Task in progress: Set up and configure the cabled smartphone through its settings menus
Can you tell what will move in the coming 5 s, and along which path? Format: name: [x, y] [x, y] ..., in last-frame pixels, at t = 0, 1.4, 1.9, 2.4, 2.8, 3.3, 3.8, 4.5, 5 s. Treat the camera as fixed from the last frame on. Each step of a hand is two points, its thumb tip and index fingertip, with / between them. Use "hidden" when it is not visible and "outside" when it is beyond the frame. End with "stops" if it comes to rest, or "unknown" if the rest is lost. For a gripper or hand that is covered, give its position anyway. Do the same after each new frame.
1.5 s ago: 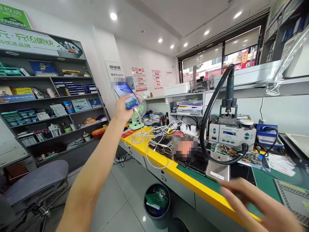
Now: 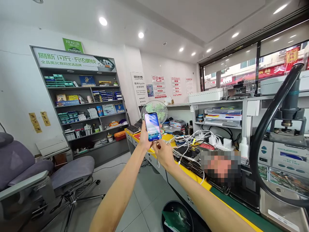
smartphone with blue lock screen: [153, 127] [130, 135] [137, 144] [140, 147] [147, 157] [146, 158] [147, 156] [143, 157] [143, 158]
white multi-head charging cable: [198, 173] [198, 173] [198, 173] [198, 173] [180, 169] [170, 156] [172, 163] [180, 158] [183, 164]
white single charging cable: [158, 156] [161, 145] stops
left hand: [144, 120]/[158, 122] [123, 130]/[136, 129] [130, 137]/[142, 138] [133, 141]/[145, 141] [141, 149]/[152, 150] [140, 149]/[150, 149] [141, 149]/[151, 149] [137, 151]/[147, 150] [138, 151]/[148, 150]
right hand: [155, 143]/[154, 146] [164, 122]/[165, 123] [184, 137]/[186, 139] [188, 150]/[190, 151] [182, 152]/[184, 152] [177, 134]/[178, 135] [179, 136]/[179, 137] [185, 134]/[186, 135] [187, 149]/[189, 147]

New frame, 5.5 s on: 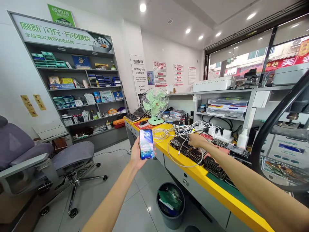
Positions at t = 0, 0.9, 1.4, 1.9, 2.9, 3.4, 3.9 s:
smartphone with blue lock screen: [147, 144] [151, 141] [220, 172] outside outside outside outside
white multi-head charging cable: [185, 152] [180, 151] [225, 198] hidden outside outside outside
left hand: [141, 137]/[152, 139] [140, 134]/[157, 135] [204, 159]/[232, 175] unknown
right hand: [187, 141]/[189, 139] [182, 130]/[180, 132] [235, 193]/[225, 184] unknown

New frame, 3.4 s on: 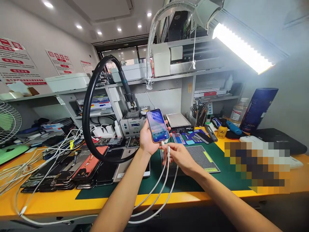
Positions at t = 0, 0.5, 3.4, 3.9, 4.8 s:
smartphone with blue lock screen: [158, 126] [164, 130] [170, 136] stops
white multi-head charging cable: [161, 187] [161, 198] [155, 205] [156, 205] [162, 199]
left hand: [150, 119]/[164, 119] [156, 122]/[172, 125] [164, 134]/[176, 131] [164, 131]/[177, 131] [164, 137]/[176, 136]
right hand: [161, 146]/[163, 154] [166, 153]/[166, 161] unknown

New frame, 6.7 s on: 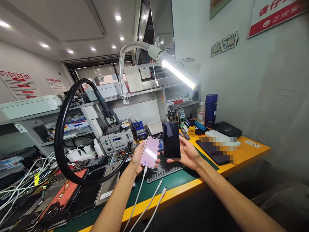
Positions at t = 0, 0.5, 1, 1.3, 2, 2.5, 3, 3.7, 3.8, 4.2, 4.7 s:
smartphone with blue lock screen: [150, 152] [156, 164] [156, 166] stops
large black smartphone: [171, 140] [180, 146] [180, 149] [181, 150] [183, 151] [184, 151] [184, 150] [182, 151] stops
white multi-head charging cable: [147, 203] [150, 217] [147, 219] [147, 219] [155, 205] stops
left hand: [147, 141]/[157, 147] [153, 148]/[154, 159] [152, 157]/[151, 161] [153, 159]/[151, 161] [161, 149]/[166, 139] [169, 151]/[176, 140] [167, 152]/[168, 143] [173, 139]/[174, 146] [173, 139]/[173, 147] [171, 140]/[171, 148] [171, 145]/[173, 146]
right hand: [177, 136]/[166, 139] [188, 144]/[178, 143] [186, 154]/[177, 144] [184, 160]/[177, 146] [190, 160]/[179, 144] [190, 160]/[180, 146] [192, 169]/[180, 147] [189, 168]/[178, 148] [188, 169]/[177, 149] [186, 169]/[177, 148] [184, 168]/[177, 149]

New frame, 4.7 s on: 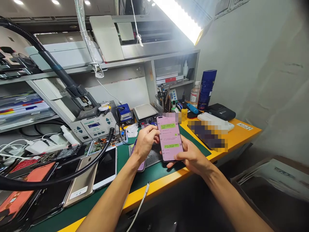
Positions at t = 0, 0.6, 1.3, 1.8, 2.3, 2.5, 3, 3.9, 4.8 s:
large black smartphone: [170, 138] [172, 137] [172, 137] [172, 138] [173, 138] [173, 139] [172, 138] [178, 136] hidden
left hand: [160, 132]/[162, 133] [169, 147]/[170, 135] [166, 145]/[170, 135] [168, 145]/[171, 134] [164, 147]/[171, 136] [164, 147]/[172, 135] [163, 144]/[171, 135] [142, 128]/[144, 120] [139, 164]/[132, 153]
right hand: [174, 158]/[167, 136] [178, 156]/[168, 134] [180, 151]/[169, 131] [179, 145]/[169, 131] [180, 138]/[168, 131] [179, 137]/[168, 133] [180, 157]/[167, 134] [186, 161]/[173, 133] unknown

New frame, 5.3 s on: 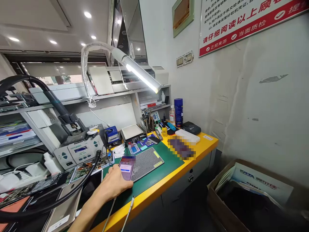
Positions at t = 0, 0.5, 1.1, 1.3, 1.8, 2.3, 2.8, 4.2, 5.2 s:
smartphone with blue lock screen: [127, 169] [127, 149] [117, 137] [115, 141] [121, 151] [119, 150] stops
white multi-head charging cable: [121, 213] [122, 210] [109, 184] [110, 176] [115, 176] [111, 173] [110, 172] [111, 169] [110, 172]
left hand: [129, 181]/[122, 171] [135, 160]/[120, 146] [126, 144]/[108, 135] [114, 147]/[113, 139] [109, 155]/[119, 149] [105, 152]/[119, 144] [108, 148]/[121, 144] [111, 146]/[123, 144] [106, 144]/[120, 141]

